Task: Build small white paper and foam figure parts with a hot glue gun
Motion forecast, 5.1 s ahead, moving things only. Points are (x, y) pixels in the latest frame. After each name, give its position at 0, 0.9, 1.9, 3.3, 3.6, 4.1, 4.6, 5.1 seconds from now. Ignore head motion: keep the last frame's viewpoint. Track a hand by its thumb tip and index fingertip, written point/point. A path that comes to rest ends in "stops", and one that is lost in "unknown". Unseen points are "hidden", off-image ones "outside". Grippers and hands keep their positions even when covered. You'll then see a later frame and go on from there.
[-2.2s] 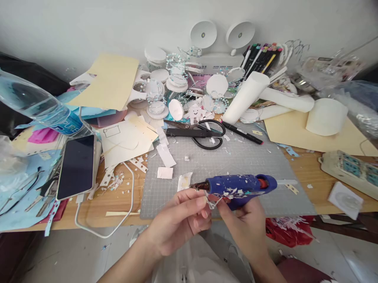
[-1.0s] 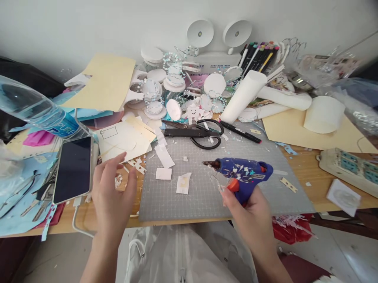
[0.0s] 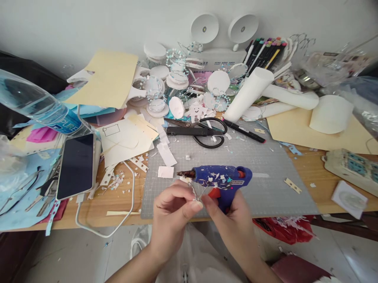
blue hot glue gun: (221, 178) (279, 172) (223, 177) (224, 185) (234, 185) (256, 173) (277, 166) (277, 164)
small white paper-wrapped foam rectangle: (185, 180) (185, 180) (184, 176) (182, 173) (182, 173) (184, 182) (189, 184) (203, 178)
left hand: (199, 202)/(194, 203) (123, 178)/(124, 178) (184, 201)/(190, 189) (182, 202)/(189, 189) (182, 201)/(189, 189) (187, 191)/(181, 179) (182, 189)/(177, 173) (188, 183)/(187, 156)
right hand: (203, 193)/(211, 196) (249, 178)/(260, 188) (226, 182)/(231, 179) (227, 185)/(229, 185) (227, 184)/(232, 186) (247, 179)/(256, 177) (274, 185)/(286, 181) (213, 193)/(206, 205)

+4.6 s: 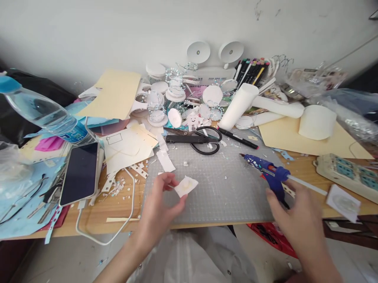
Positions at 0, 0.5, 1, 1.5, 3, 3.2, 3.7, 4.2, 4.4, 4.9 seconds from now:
small white paper-wrapped foam rectangle: (186, 186) (196, 178) (186, 170) (184, 171) (186, 174) (186, 174) (184, 167) (186, 171) (186, 166) (188, 171)
left hand: (181, 193)/(176, 178) (185, 184)/(184, 161) (180, 178)/(179, 163) (181, 183)/(181, 165) (184, 187)/(184, 168) (183, 187)/(185, 167) (180, 178)/(179, 162) (181, 174)/(184, 171) (183, 176)/(186, 170) (187, 185)/(190, 177)
right hand: (270, 189)/(281, 186) (207, 194)/(202, 206) (196, 179)/(192, 190) (193, 180)/(193, 189) (187, 189)/(191, 192) (187, 188)/(190, 192) (189, 175)/(191, 174) (192, 174)/(189, 173) (194, 174)/(191, 165) (193, 177)/(188, 171)

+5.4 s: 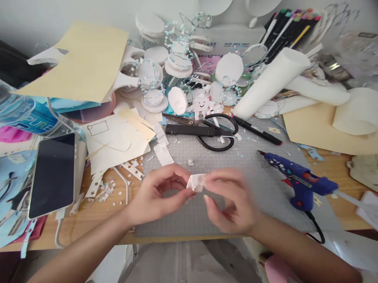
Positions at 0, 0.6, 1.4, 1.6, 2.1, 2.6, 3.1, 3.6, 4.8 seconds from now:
small white paper-wrapped foam rectangle: (196, 182) (190, 190) (188, 190) (192, 187) (194, 188) (196, 188) (199, 191) (198, 189) (190, 188)
left hand: (191, 193)/(194, 185) (191, 189)/(193, 186) (190, 183)/(191, 187) (187, 185)/(195, 177) (197, 198)/(197, 181) (193, 196)/(203, 177) (197, 196)/(197, 184) (202, 207)/(198, 181) (192, 206)/(199, 179)
right hand: (209, 193)/(205, 186) (197, 193)/(207, 205) (196, 191)/(203, 200) (200, 182)/(202, 193) (201, 191)/(203, 184) (197, 187)/(200, 182) (203, 185)/(200, 186) (200, 181)/(197, 186) unknown

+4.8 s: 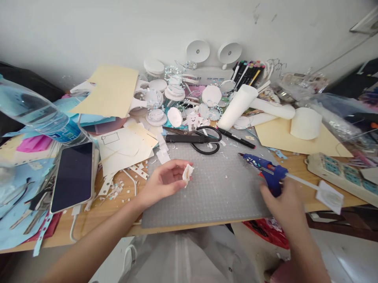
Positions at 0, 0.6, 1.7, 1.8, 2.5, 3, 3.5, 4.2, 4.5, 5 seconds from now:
blue hot glue gun: hidden (266, 197) (248, 199) (248, 199) (247, 199) (283, 186) (267, 172) (265, 168) stops
small white paper-wrapped foam rectangle: (188, 173) (194, 184) (195, 189) (195, 189) (195, 188) (193, 184) (191, 184) (189, 182) (192, 181) (194, 182)
left hand: (189, 183)/(194, 167) (194, 198)/(197, 175) (197, 205)/(201, 177) (197, 205)/(201, 177) (196, 205)/(199, 176) (191, 199)/(197, 173) (189, 200)/(198, 172) (181, 180)/(202, 176) (184, 182)/(204, 175) (187, 189)/(205, 174)

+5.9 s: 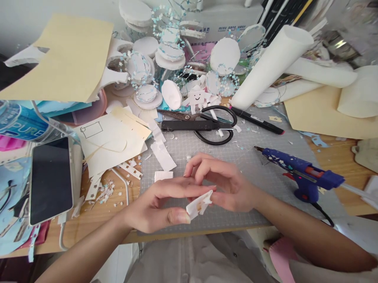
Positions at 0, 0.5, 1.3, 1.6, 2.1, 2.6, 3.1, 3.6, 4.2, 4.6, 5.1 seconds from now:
small white paper-wrapped foam rectangle: (199, 204) (199, 202) (195, 185) (197, 187) (198, 190) (198, 191) (192, 178) (191, 178) (193, 185) (194, 188) (189, 177)
left hand: (191, 222)/(217, 191) (196, 222)/(217, 186) (197, 196)/(198, 170) (197, 193)/(197, 174) (198, 202)/(202, 175) (198, 203)/(205, 176) (193, 195)/(199, 166) (187, 174)/(198, 187) (194, 189)/(195, 198) (191, 193)/(194, 198) (186, 179)/(191, 184)
right hand: (204, 202)/(201, 193) (200, 196)/(200, 190) (204, 186)/(201, 179) (204, 188)/(202, 187) (205, 183)/(205, 188) (208, 186)/(205, 190) (213, 192)/(202, 192) (194, 186)/(202, 192) (198, 188)/(204, 200) (199, 188)/(215, 197) (197, 184)/(207, 187)

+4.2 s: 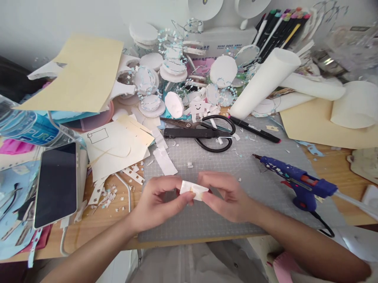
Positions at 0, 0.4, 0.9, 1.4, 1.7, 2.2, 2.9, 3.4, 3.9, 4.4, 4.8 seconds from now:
blue hot glue gun: (298, 178) (298, 178) (298, 178) (298, 178) (298, 178) (363, 172) (345, 168) stops
small white paper-wrapped foam rectangle: (194, 191) (195, 193) (190, 183) (186, 179) (184, 182) (184, 182) (184, 182) (183, 179) (207, 178) (194, 188) (192, 188)
small white paper-wrapped foam rectangle: (164, 189) (164, 189) (164, 189) (164, 189) (164, 189) (164, 189) (166, 188) (166, 204) (188, 192) (189, 192) hidden
left hand: (195, 194)/(196, 204) (193, 198)/(195, 204) (188, 184)/(192, 190) (175, 179)/(194, 171) (133, 209)/(151, 192) (142, 228)/(150, 210) (166, 193)/(168, 182) (167, 209)/(168, 190) (188, 198)/(188, 177) (186, 200)/(185, 183) (184, 195)/(186, 183)
right hand: (199, 193)/(204, 205) (200, 194)/(215, 202) (198, 190)/(208, 193) (272, 248)/(283, 265) (298, 210)/(308, 197) (329, 184)/(326, 185) (317, 210)/(320, 201) (195, 185)/(183, 174) (212, 183)/(210, 174) (200, 194)/(197, 184) (198, 194)/(195, 184)

